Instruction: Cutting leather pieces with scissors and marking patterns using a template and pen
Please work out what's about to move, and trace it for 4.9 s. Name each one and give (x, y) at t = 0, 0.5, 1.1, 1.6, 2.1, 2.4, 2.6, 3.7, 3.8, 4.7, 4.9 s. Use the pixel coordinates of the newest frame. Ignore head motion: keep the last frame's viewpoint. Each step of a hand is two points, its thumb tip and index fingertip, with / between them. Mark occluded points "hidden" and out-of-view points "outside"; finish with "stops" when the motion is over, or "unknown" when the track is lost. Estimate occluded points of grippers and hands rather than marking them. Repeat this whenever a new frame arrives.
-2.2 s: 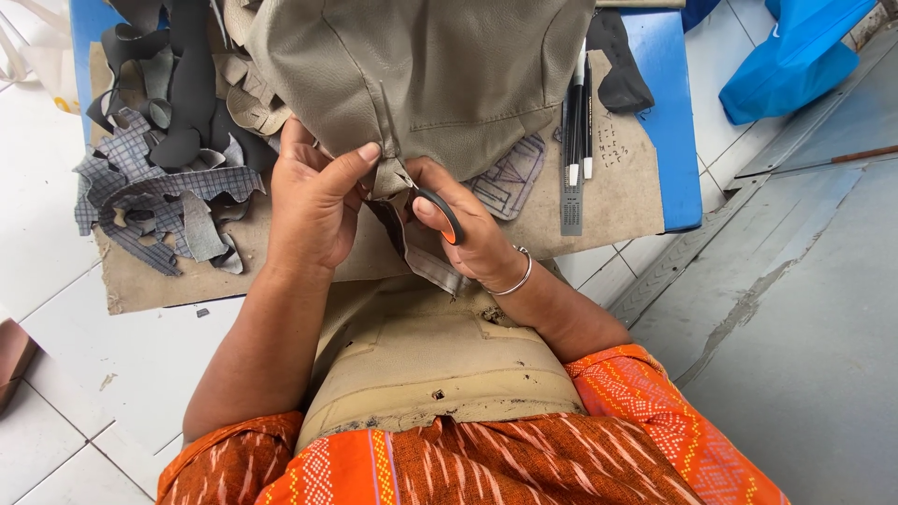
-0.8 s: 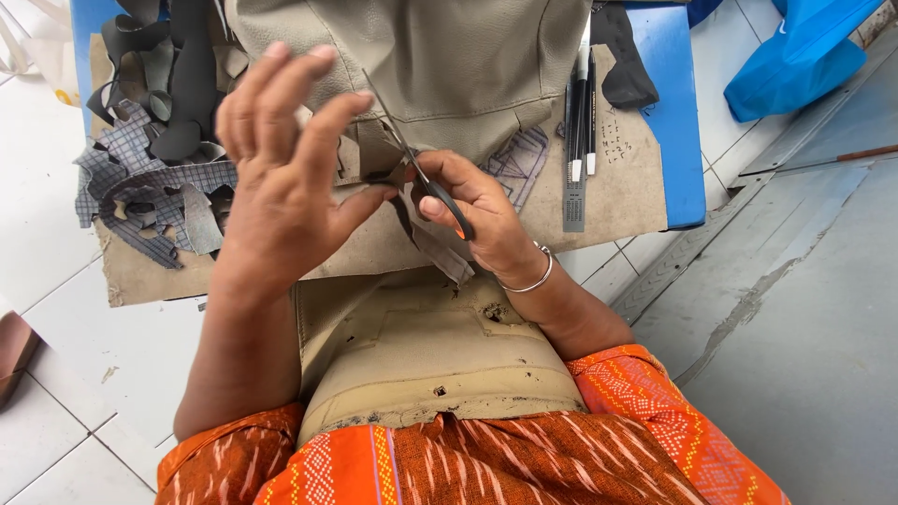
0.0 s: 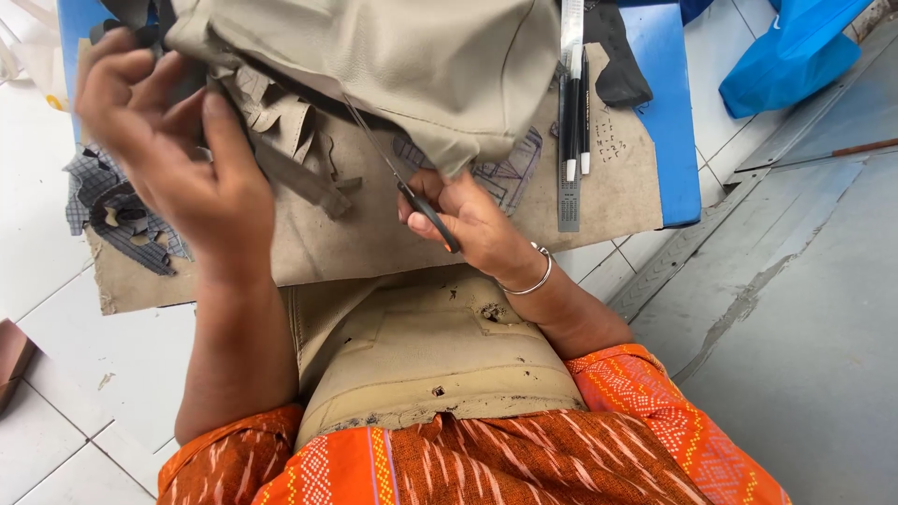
black and orange scissors: (401, 184) (403, 260) (439, 153) (478, 133) (449, 202) (440, 212) (427, 194) (411, 196) (410, 195) (404, 191) (396, 191)
large beige leather bag: (386, 63) (398, 71) (387, 62) (369, 74) (366, 85) (358, 86) (358, 87) (346, 91) (346, 93) (343, 94) (337, 93)
narrow beige zipper strip: (292, 171) (256, 131) (256, 131) (256, 131) hidden hidden hidden hidden hidden hidden hidden
left hand: (212, 99)/(146, 64) (325, 127)/(219, 28) (391, 155)/(360, 85) (375, 151)/(311, 59) (343, 131)/(236, 18) (337, 128)/(218, 20) (343, 131)/(231, 29) (344, 151)/(246, 52) (355, 161)/(253, 52) (322, 133)/(255, 72) (332, 143)/(274, 99)
right hand: (413, 218)/(402, 167) (425, 299)/(396, 249) (447, 179)/(421, 132) (484, 167)/(475, 96) (485, 221)/(444, 228) (466, 231)/(437, 232) (454, 218)/(424, 215) (419, 226)/(405, 207) (419, 223)/(403, 204) (411, 221)/(393, 195) (411, 217)/(384, 199)

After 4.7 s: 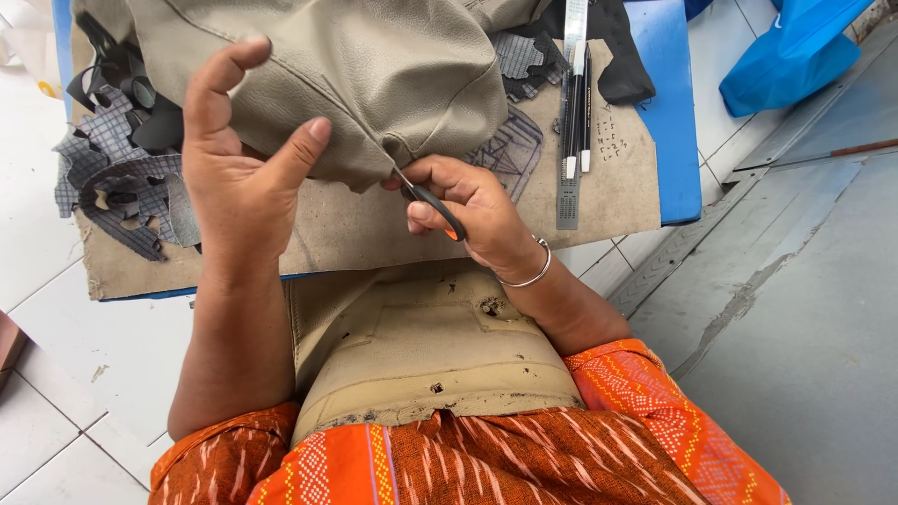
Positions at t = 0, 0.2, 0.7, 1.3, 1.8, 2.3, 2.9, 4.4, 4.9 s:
black and orange scissors: (404, 180) (397, 179) (401, 188) (405, 208) (407, 188) (414, 178) (459, 161) (396, 165) (392, 165)
large beige leather bag: (344, 77) (338, 76) (339, 83) (336, 83) (348, 87) (351, 89) (400, 97) (389, 83) (391, 81)
left hand: (322, 117)/(255, 53) (332, 127)/(274, 81) (333, 146)/(265, 100) (241, 108)/(176, 52) (295, 121)/(229, 36) (319, 110)/(247, 12) (326, 97)/(306, 24) (339, 121)/(288, 72) (349, 131)/(300, 86)
right hand: (411, 210)/(393, 184) (411, 206)/(384, 188) (417, 208)/(394, 197) (417, 243)/(402, 216) (431, 206)/(401, 209) (451, 196)/(408, 201) (457, 189)/(445, 166) (406, 193)/(382, 172) (400, 197)/(384, 179)

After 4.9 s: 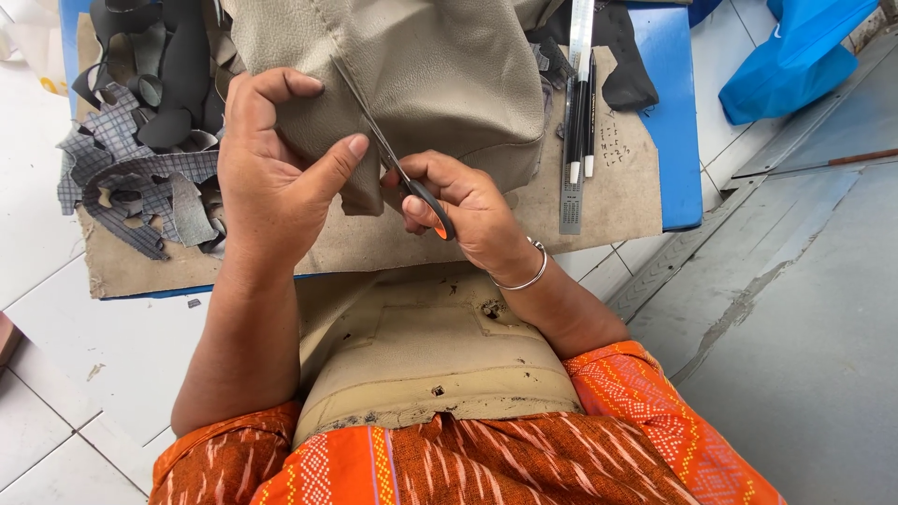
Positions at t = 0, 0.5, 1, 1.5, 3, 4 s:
black and orange scissors: (398, 170) (403, 155) (404, 151) (395, 155) (427, 177) (430, 188)
large beige leather bag: (400, 87) (417, 88) (417, 93) (409, 101) (412, 101) (429, 106)
small beige leather piece: hidden hidden hidden hidden (317, 184) (341, 214)
left hand: (357, 135)/(310, 90) (381, 166)/(348, 116) (376, 181)/(352, 129) (339, 125)/(310, 98) (328, 187)/(311, 72) (330, 253)/(382, 123)
right hand: (405, 202)/(389, 184) (408, 182)/(392, 168) (409, 177)/(396, 164) (400, 184)/(384, 159) (446, 211)/(417, 184) (474, 214)/(428, 204)

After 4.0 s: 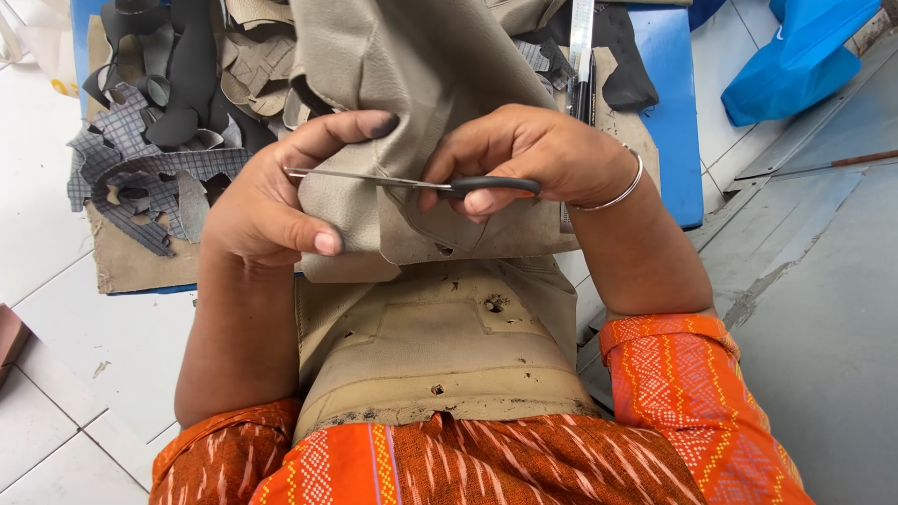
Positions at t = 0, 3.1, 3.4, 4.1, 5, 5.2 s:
black and orange scissors: (428, 185) hidden hidden (425, 36) (432, 40) (432, 40)
large beige leather bag: (428, 105) hidden (381, 29) (383, 44) stops
small beige leather piece: (341, 210) (397, 140) (386, 125) (413, 179) (427, 167) (427, 169)
black pen with white end: (583, 111) (583, 111) (583, 111) (583, 111) (614, 80) (605, 84)
left hand: (330, 248)/(382, 122) (342, 197)/(382, 166) (335, 159)/(361, 132) (360, 173)/(382, 145) (486, 257)/(479, 188) (490, 256)/(478, 192)

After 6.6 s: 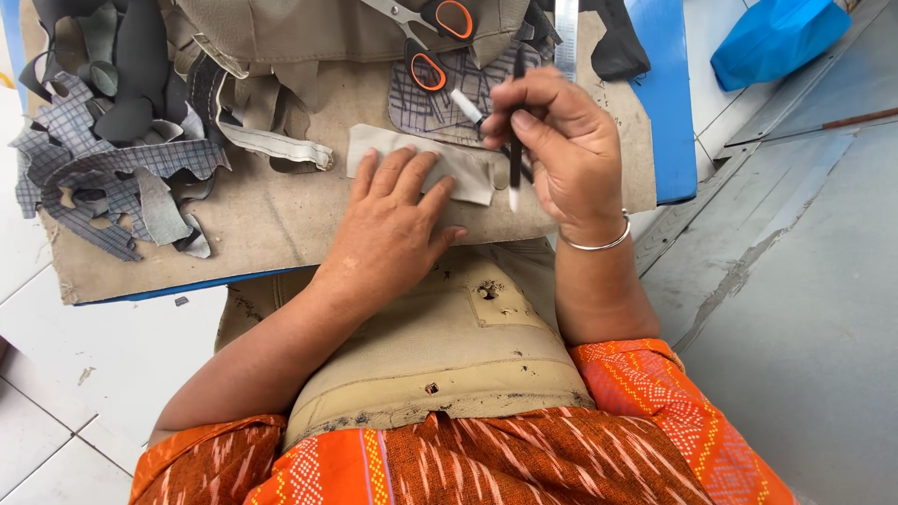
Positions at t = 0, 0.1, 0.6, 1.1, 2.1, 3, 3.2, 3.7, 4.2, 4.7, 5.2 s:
small beige leather piece: (421, 161) (425, 164) (417, 164) (415, 144) (397, 147) (410, 159) stops
black pen with white end: (516, 133) (509, 175) (497, 153) (534, 123) (461, 177) (427, 146) (420, 149) (410, 156) (406, 157) (416, 147) (435, 156)
black pen with white cap and end: (498, 135) (482, 147) (479, 144) (533, 103) (543, 115) stops
left hand: (464, 235)/(450, 183) (461, 237)/(454, 185) (438, 209)/(425, 175) (377, 190)/(393, 167) (428, 231)/(413, 175) (443, 263)/(418, 183) (437, 260)/(416, 182) (437, 258)/(408, 189) (437, 258)/(410, 191) (432, 256)/(410, 185) (432, 256)/(411, 182)
right hand: (511, 113)/(500, 96) (512, 160)/(473, 110) (484, 148)/(484, 111) (546, 109)/(536, 75) (441, 169)/(423, 138) (392, 144)/(385, 125) (386, 149)/(379, 132) (381, 153)/(372, 143) (377, 154)/(368, 145) (389, 143)/(383, 133) (402, 152)/(397, 144)

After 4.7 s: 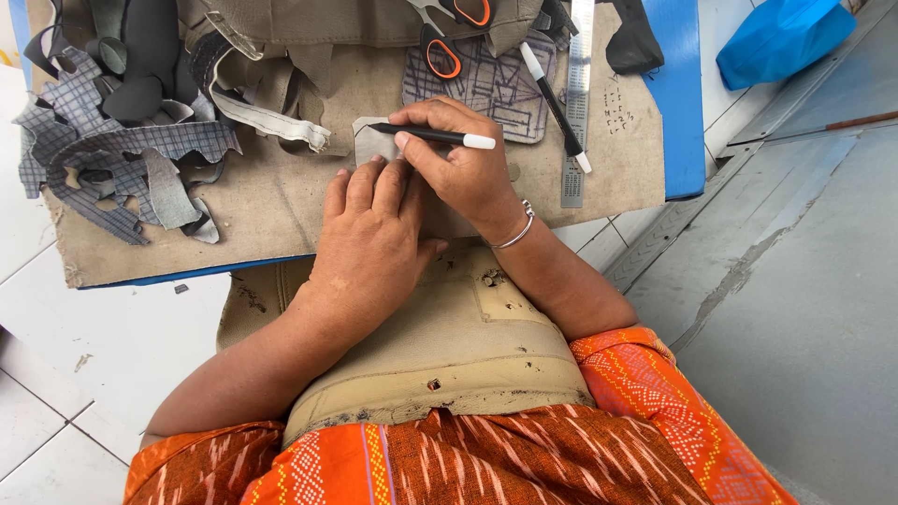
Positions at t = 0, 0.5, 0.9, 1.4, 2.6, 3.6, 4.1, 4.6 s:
small beige leather piece: (413, 147) (413, 147) (413, 147) (413, 147) (413, 147) (413, 147) (413, 147) (434, 150)
black pen with white end: (431, 133) (448, 143) (458, 135) (474, 148) (517, 141) (552, 146) (577, 148) (589, 141)
left hand: (439, 247)/(419, 173) (439, 247)/(421, 171) (439, 248)/(418, 173) (446, 238)/(416, 168) (445, 206)/(423, 145) (449, 198)/(438, 138) (447, 200)/(436, 139) (410, 170)/(449, 148)
right hand: (401, 129)/(395, 119) (413, 139)/(409, 131) (428, 127)/(422, 119) (444, 144)/(438, 136) (489, 134)/(484, 127) (522, 140)/(520, 136) (545, 139)/(538, 133) (559, 116)/(553, 91)

